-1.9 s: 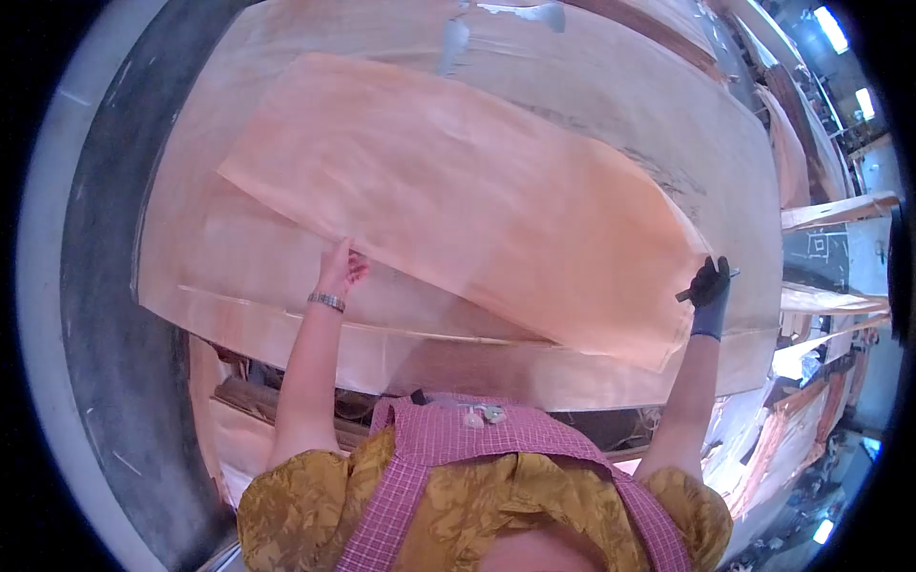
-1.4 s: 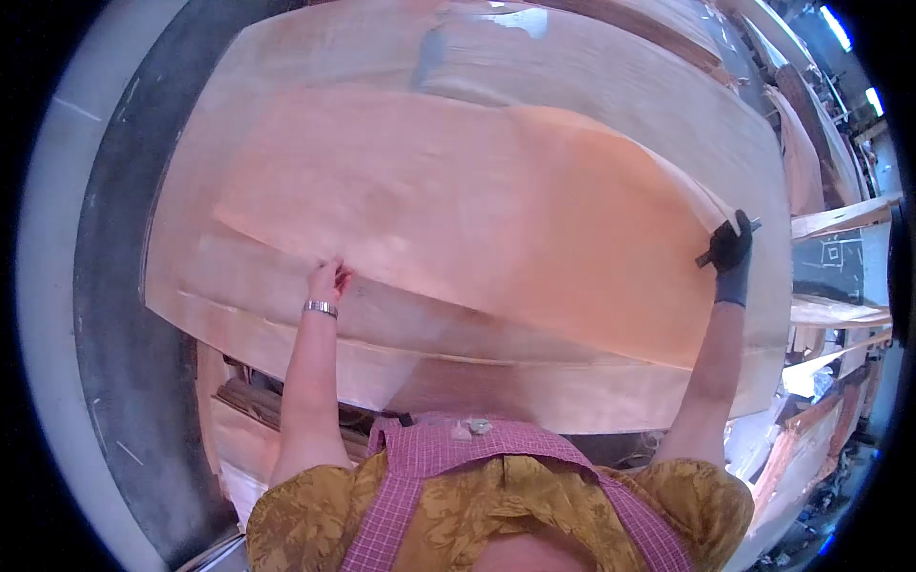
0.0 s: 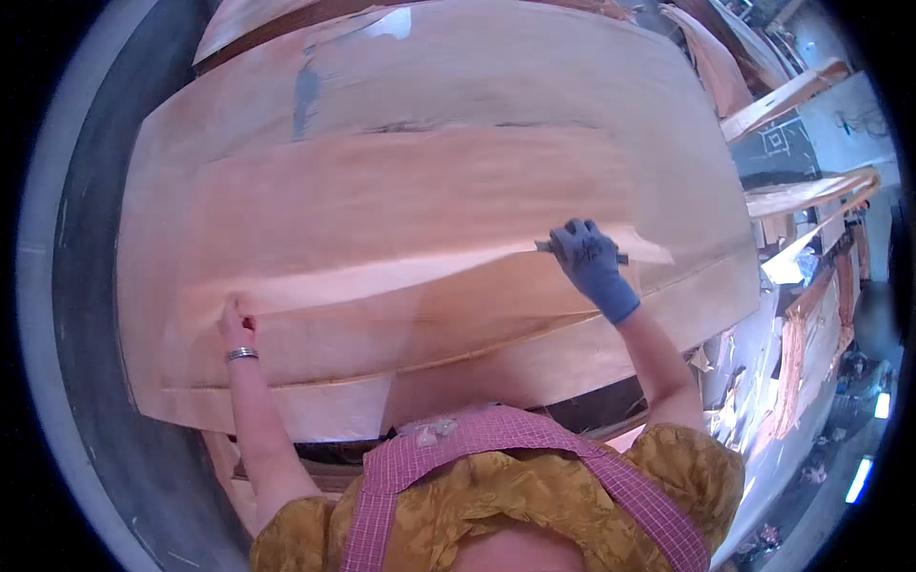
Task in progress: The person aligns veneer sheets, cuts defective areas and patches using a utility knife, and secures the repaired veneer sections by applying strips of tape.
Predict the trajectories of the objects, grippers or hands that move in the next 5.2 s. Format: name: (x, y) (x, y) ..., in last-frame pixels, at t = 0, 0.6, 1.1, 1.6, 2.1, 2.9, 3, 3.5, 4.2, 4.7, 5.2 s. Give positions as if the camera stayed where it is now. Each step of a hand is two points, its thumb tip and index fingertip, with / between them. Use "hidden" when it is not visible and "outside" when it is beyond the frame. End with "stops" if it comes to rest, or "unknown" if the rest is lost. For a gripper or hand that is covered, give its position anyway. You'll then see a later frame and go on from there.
utility knife: (552, 247) outside outside (546, 67) (532, 30) (558, 100) (557, 99) (566, 118) (590, 205) (621, 214) (626, 206)
thin peach veneer sheet: (422, 222) (396, 62) outside (356, 39) (373, 47) (386, 54) (386, 55) (386, 68) (441, 62) stops
thin peach veneer sheet: (451, 297) (451, 297) (451, 297) (451, 297) (451, 297) (451, 297) (451, 297) (451, 297) (451, 297) (431, 211) (438, 211)
left hand: (230, 290)/(238, 295) (181, 96)/(190, 97) (184, 85)/(190, 79) (278, 111)/(280, 115) (278, 118)/(283, 122) (276, 117)/(282, 123) (275, 117)/(280, 124) (273, 129)/(274, 137) (228, 316)/(237, 329) (255, 293)/(258, 305) (256, 299)/(257, 309)
right hand: (558, 245)/(560, 239) outside outside (554, 65)/(548, 54) (538, 29)/(529, 13) (564, 99)/(560, 89) (563, 100)/(560, 91) (568, 118)/(563, 104) (585, 200)/(608, 190) (607, 214)/(622, 213) (614, 204)/(625, 202)

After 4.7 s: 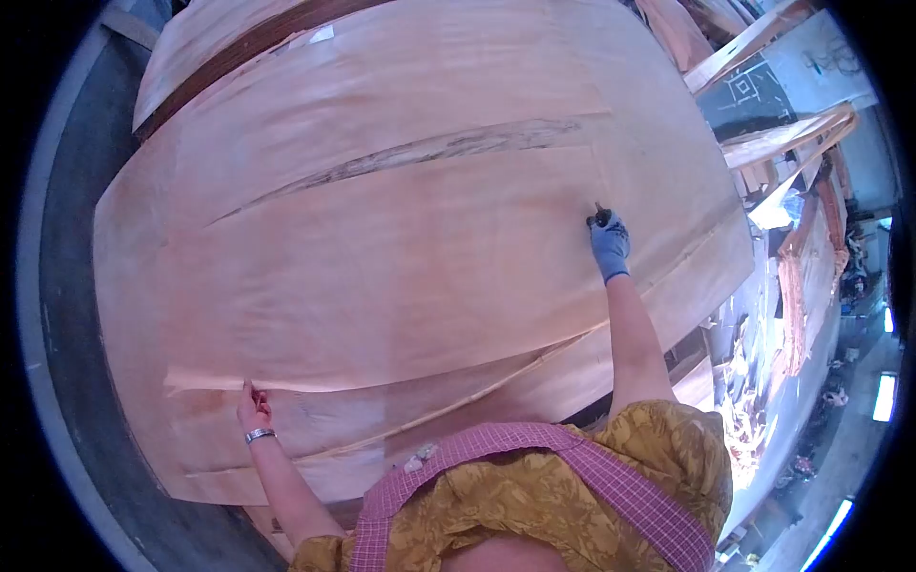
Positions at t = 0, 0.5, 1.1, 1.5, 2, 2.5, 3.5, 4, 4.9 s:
utility knife: (600, 216) (605, 209) (525, 101) (420, 92) (406, 30) (374, 162) (542, 225) (532, 236) (531, 234)
thin peach veneer sheet: (379, 89) (379, 89) (379, 89) (347, 93) (352, 93) (307, 86) stops
thin peach veneer sheet: (394, 272) (399, 279) (379, 252) (361, 269) (369, 273) (372, 267) (333, 220) (356, 238) (390, 234)
left hand: (243, 377)/(250, 387) (246, 381)/(251, 391) (260, 373)/(264, 381) (261, 374)/(265, 381) (262, 377)/(265, 383) (256, 372)/(262, 381) (211, 347)/(219, 346) (270, 374)/(278, 381) (280, 396)/(290, 404)
right hand: (585, 219)/(601, 213) (592, 210)/(603, 204) (520, 102)/(527, 89) (414, 95)/(421, 83) (401, 31)/(408, 24) (376, 169)/(373, 149) (544, 225)/(531, 205) (533, 238)/(529, 224) (538, 233)/(532, 220)

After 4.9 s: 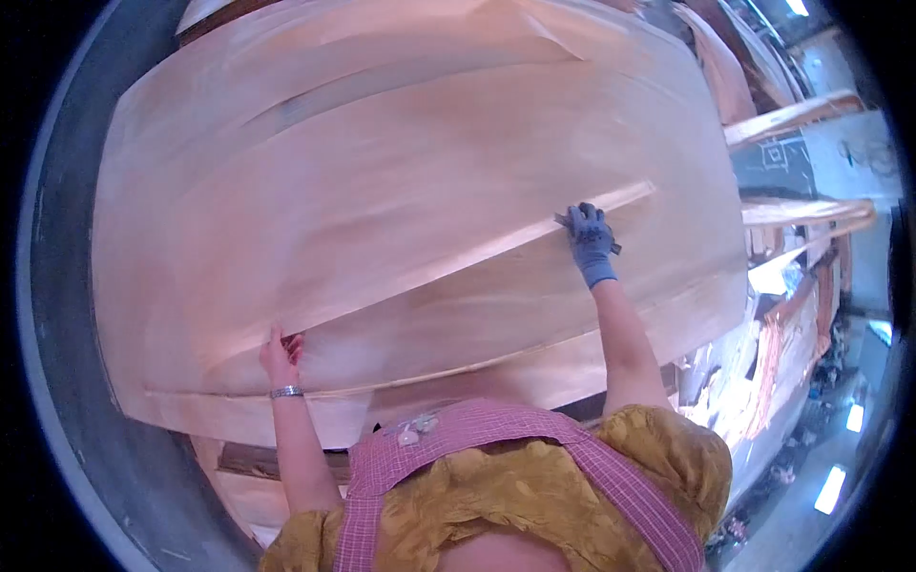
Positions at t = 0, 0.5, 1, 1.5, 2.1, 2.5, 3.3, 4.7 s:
utility knife: (567, 223) (575, 227) (527, 216) (457, 215) (206, 307) (222, 327) (379, 303) (679, 147)
thin peach veneer sheet: (415, 193) (411, 193) (403, 176) stops
left hand: (275, 322)/(283, 333) (280, 323)/(285, 335) (304, 317)/(274, 309) (233, 334)/(205, 332) (205, 330)/(186, 318) (203, 326)/(187, 315) (252, 321)/(225, 309) (479, 243)/(454, 217)
right hand: (574, 224)/(572, 211) (581, 232)/(580, 210) (519, 223)/(538, 191) (459, 227)/(447, 210) (217, 317)/(215, 305) (233, 334)/(229, 322) (394, 303)/(394, 297) (677, 149)/(673, 147)

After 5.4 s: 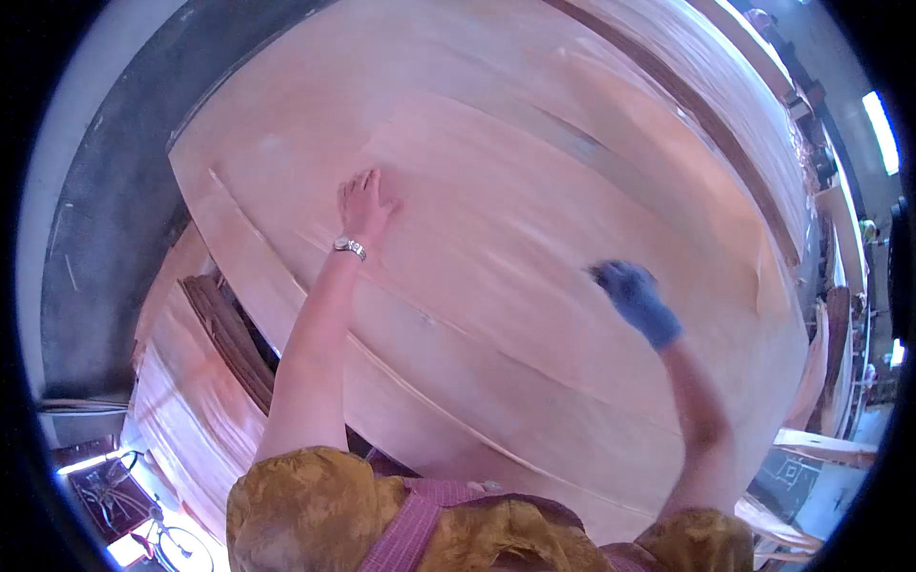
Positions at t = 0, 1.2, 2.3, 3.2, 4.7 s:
utility knife: (597, 272) (520, 147) (681, 264) (730, 399) (761, 321)
left hand: (398, 203)/(374, 167) (413, 203)/(411, 154) (637, 270)/(645, 230) (706, 350)/(721, 329) (726, 403)/(739, 373)
right hand: (604, 279)/(596, 271) (529, 151)/(532, 148) (685, 272)/(684, 267) (728, 408)/(729, 402) (760, 330)/(763, 328)

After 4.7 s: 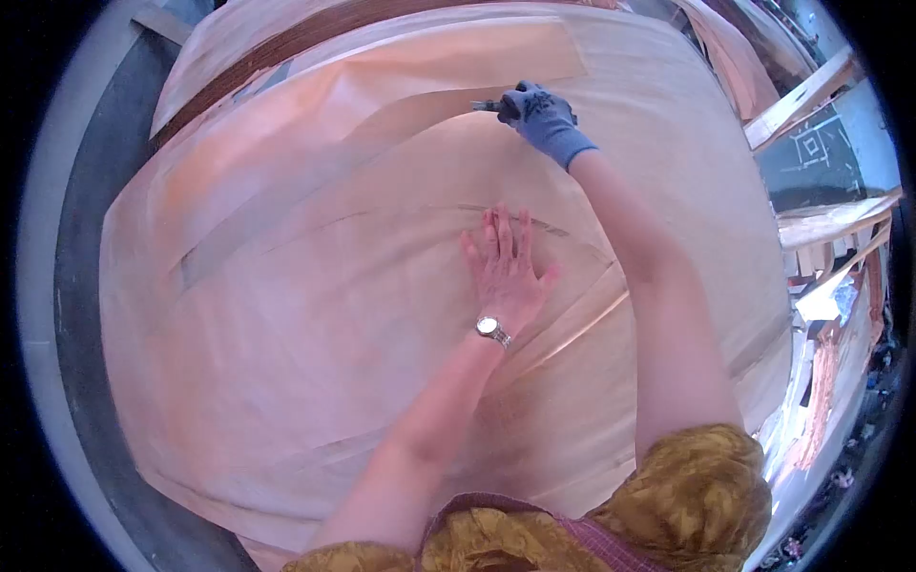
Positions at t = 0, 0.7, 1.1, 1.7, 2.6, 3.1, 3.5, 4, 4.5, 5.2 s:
utility knife: (491, 106) (475, 554) outside outside outside (733, 345) (699, 190) (625, 202) (607, 204) (648, 252)
long arched veneer offcut: (465, 169) (374, 398) (267, 512) (204, 566) outside (571, 356) (568, 215) (530, 216) (504, 224) (505, 219)
left hand: (555, 264)/(520, 212) (389, 394)/(399, 381) (181, 492)/(188, 423) unknown
right hand: (505, 116)/(509, 106) (499, 549)/(490, 536) outside outside outside (726, 368)/(728, 354) (702, 213)/(702, 194) (634, 217)/(631, 224) (619, 217)/(616, 211) (663, 260)/(663, 251)

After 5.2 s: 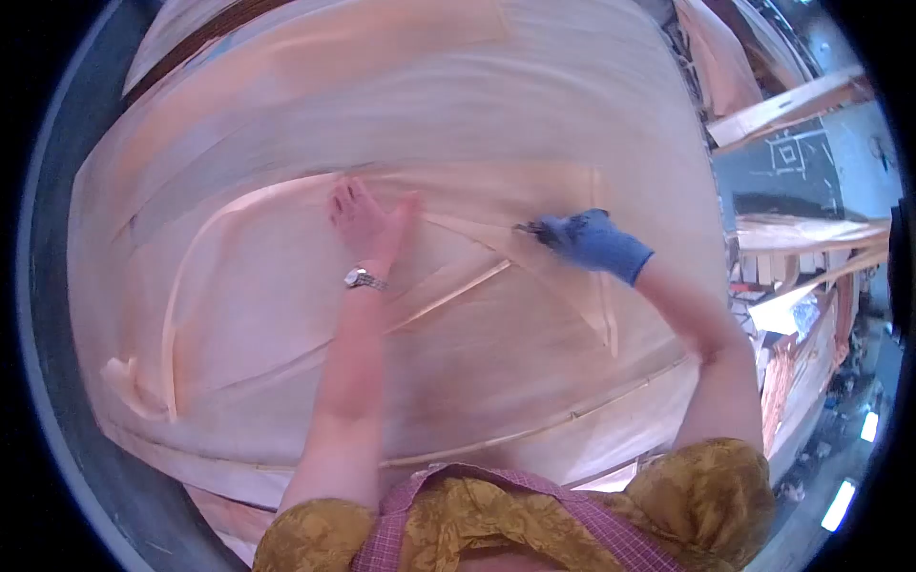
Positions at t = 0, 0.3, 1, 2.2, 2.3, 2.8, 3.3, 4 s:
utility knife: (532, 229) (639, 224) (466, 173) (603, 204) (551, 201) (535, 204) stops
long arched veneer offcut: (379, 189) (379, 189) (379, 189) (379, 189) (379, 189) (297, 214) (248, 367) (277, 349)
small tapered veneer patch: hidden hidden (486, 206) (486, 206) (486, 206) (465, 204) (455, 233) (459, 204)
left hand: (409, 196)/(359, 179) (406, 198)/(355, 178) (408, 200)/(354, 172) (525, 218)/(522, 198) (456, 184)/(454, 161) (343, 209)/(340, 198) (298, 299)/(291, 293) (361, 224)/(347, 194)
right hand: (549, 239)/(553, 229) (637, 227)/(636, 218) (480, 177)/(481, 169) (600, 223)/(597, 220) (557, 215)/(565, 214) (544, 219)/(552, 213) stops

